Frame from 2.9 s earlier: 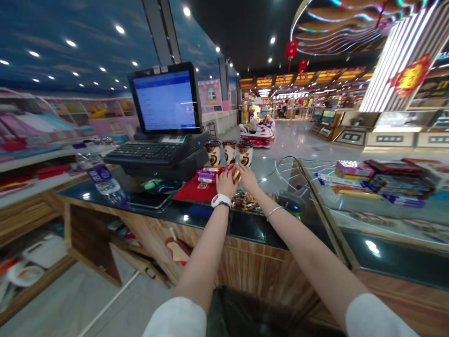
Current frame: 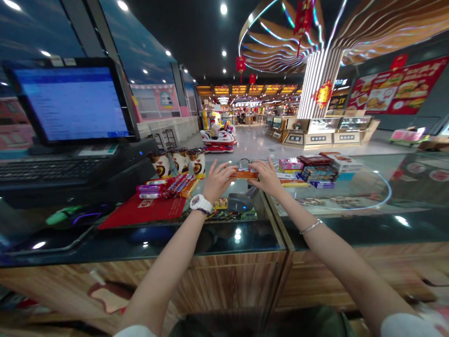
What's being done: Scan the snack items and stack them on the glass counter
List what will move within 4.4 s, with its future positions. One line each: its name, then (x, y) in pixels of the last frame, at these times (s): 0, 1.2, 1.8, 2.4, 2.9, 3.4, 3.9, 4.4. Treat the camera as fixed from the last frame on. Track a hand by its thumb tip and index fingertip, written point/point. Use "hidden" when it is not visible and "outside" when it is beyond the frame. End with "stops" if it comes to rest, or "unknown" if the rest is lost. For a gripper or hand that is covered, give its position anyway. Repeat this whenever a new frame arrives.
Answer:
orange and yellow snack bar: (243, 174) (241, 178) (243, 178) (241, 178) (241, 178) (236, 176) (235, 176) (226, 177)
dark handheld barcode scanner: (241, 202) (241, 202) (241, 202) (241, 202) (241, 202) (241, 202) (243, 202) (246, 181)
left hand: (235, 180)/(238, 174) (233, 182)/(240, 173) (235, 183)/(242, 175) (233, 182)/(240, 175) (233, 182)/(239, 174) (230, 180)/(236, 173) (228, 181)/(233, 173) (224, 180)/(229, 172)
right hand: (250, 179)/(247, 166) (250, 172)/(249, 172) (250, 172)/(253, 173) (247, 178)/(250, 174) (249, 176)/(251, 170) (261, 191)/(247, 185) (256, 200)/(239, 196) (250, 193)/(243, 182)

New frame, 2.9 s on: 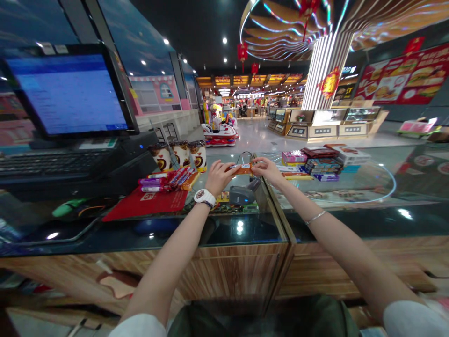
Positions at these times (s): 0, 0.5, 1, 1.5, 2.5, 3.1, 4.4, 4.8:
orange and yellow snack bar: (241, 170) (236, 169) (235, 169) (227, 169) (221, 169) (221, 168) (224, 170) (234, 165)
dark handheld barcode scanner: (242, 195) (242, 195) (244, 195) (246, 174) (248, 170) (246, 171) (243, 191) (241, 186)
left hand: (233, 175)/(240, 167) (230, 173)/(236, 165) (228, 174)/(234, 166) (224, 173)/(229, 165) (217, 173)/(220, 166) (215, 174)/(220, 166) (217, 174)/(223, 167) (230, 171)/(234, 161)
right hand: (250, 169)/(252, 162) (262, 184)/(248, 177) (257, 193)/(240, 189) (251, 186)/(243, 175) (253, 180)/(255, 177) (250, 182)/(252, 178) (256, 191)/(238, 184) (261, 178)/(249, 170)

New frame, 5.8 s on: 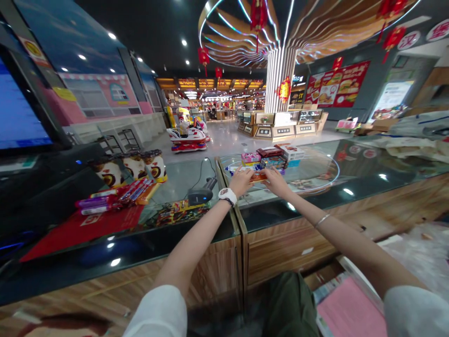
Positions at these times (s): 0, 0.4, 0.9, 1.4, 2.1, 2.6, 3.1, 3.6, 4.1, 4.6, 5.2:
orange and yellow snack bar: (148, 193) (148, 193) (148, 193) (148, 193) (148, 193) (148, 193) hidden hidden hidden (156, 204) (155, 193)
left hand: (252, 184)/(254, 179) (248, 187)/(254, 184) (249, 188)/(252, 186) (248, 189)/(252, 183) (249, 190)/(253, 183) (227, 191)/(230, 179) (158, 208)/(161, 195) (151, 202)/(148, 190) (154, 207)/(154, 198) (154, 208)/(155, 204) (153, 201)/(155, 197)
right hand: (263, 182)/(258, 175) (264, 185)/(259, 181) (265, 188)/(258, 182) (263, 187)/(259, 178) (263, 187)/(258, 178) (237, 193)/(232, 178) (180, 208)/(168, 192) (162, 200)/(148, 191) (163, 203)/(148, 197) (161, 201)/(157, 204) (161, 195)/(154, 187)

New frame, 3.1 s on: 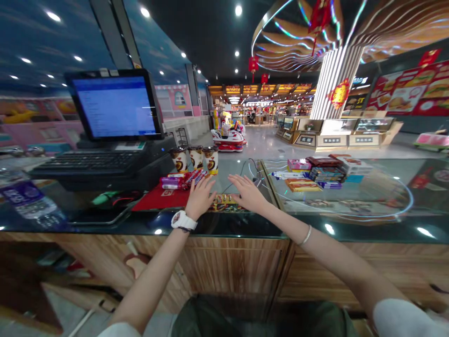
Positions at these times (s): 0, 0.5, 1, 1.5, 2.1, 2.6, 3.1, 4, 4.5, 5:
orange and yellow snack bar: hidden hidden hidden (209, 188) (212, 178) (239, 173) (253, 168) (254, 170) stops
left hand: (215, 191)/(217, 181) (207, 185)/(206, 175) (208, 190)/(207, 183) (208, 191)/(208, 188) (210, 184)/(212, 182) (233, 180)/(236, 175) (249, 173)/(254, 165) (245, 174)/(252, 167) stops
right hand: (232, 195)/(225, 180) (214, 185)/(205, 176) (213, 189)/(203, 182) (213, 187)/(209, 188) (216, 181)/(211, 173) (244, 176)/(238, 169) (256, 173)/(253, 165) (256, 173)/(255, 161) (263, 165)/(264, 167) (261, 167)/(262, 169)

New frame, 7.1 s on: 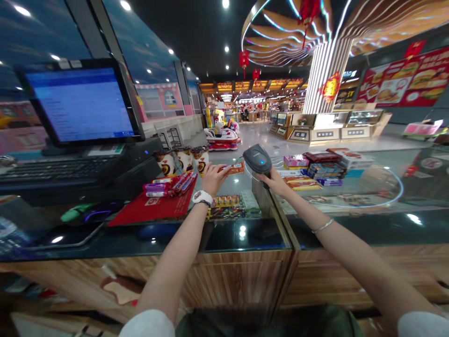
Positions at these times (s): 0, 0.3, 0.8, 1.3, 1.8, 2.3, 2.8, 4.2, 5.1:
orange and yellow snack bar: (233, 169) (229, 169) (223, 169) (224, 169) (223, 169) (223, 169) (225, 168) (259, 166) (303, 165)
dark handheld barcode scanner: (257, 161) (254, 162) (250, 169) (249, 169) (248, 169) (248, 170) (240, 190) (248, 192) (248, 192)
left hand: (226, 174)/(231, 167) (223, 174)/(227, 167) (218, 173)/(222, 167) (217, 174)/(222, 169) (216, 175)/(222, 168) (217, 175)/(220, 167) (219, 175)/(222, 166) (251, 171)/(256, 164) (293, 175)/(302, 166)
right hand: (255, 174)/(254, 166) (255, 173)/(255, 171) (253, 178)/(253, 177) (251, 180)/(252, 177) (251, 180)/(252, 179) (250, 181)/(252, 180) (250, 197)/(241, 186) (267, 174)/(261, 158) (311, 173)/(302, 166)

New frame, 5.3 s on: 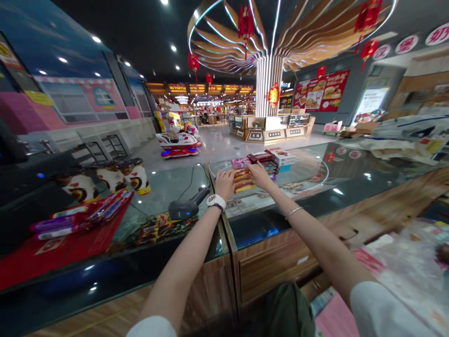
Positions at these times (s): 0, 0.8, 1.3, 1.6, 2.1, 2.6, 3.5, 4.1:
left hand: (233, 182)/(237, 173) (232, 183)/(236, 178) (233, 184)/(236, 178) (234, 182)/(235, 174) (196, 188)/(198, 178) (136, 207)/(140, 197) (118, 222)/(115, 210) (112, 220)/(118, 212)
right hand: (251, 176)/(244, 173) (251, 181)/(244, 176) (247, 184)/(242, 179) (241, 187)/(238, 175) (208, 194)/(203, 177) (146, 216)/(132, 200) (127, 216)/(114, 209) (124, 212)/(117, 211)

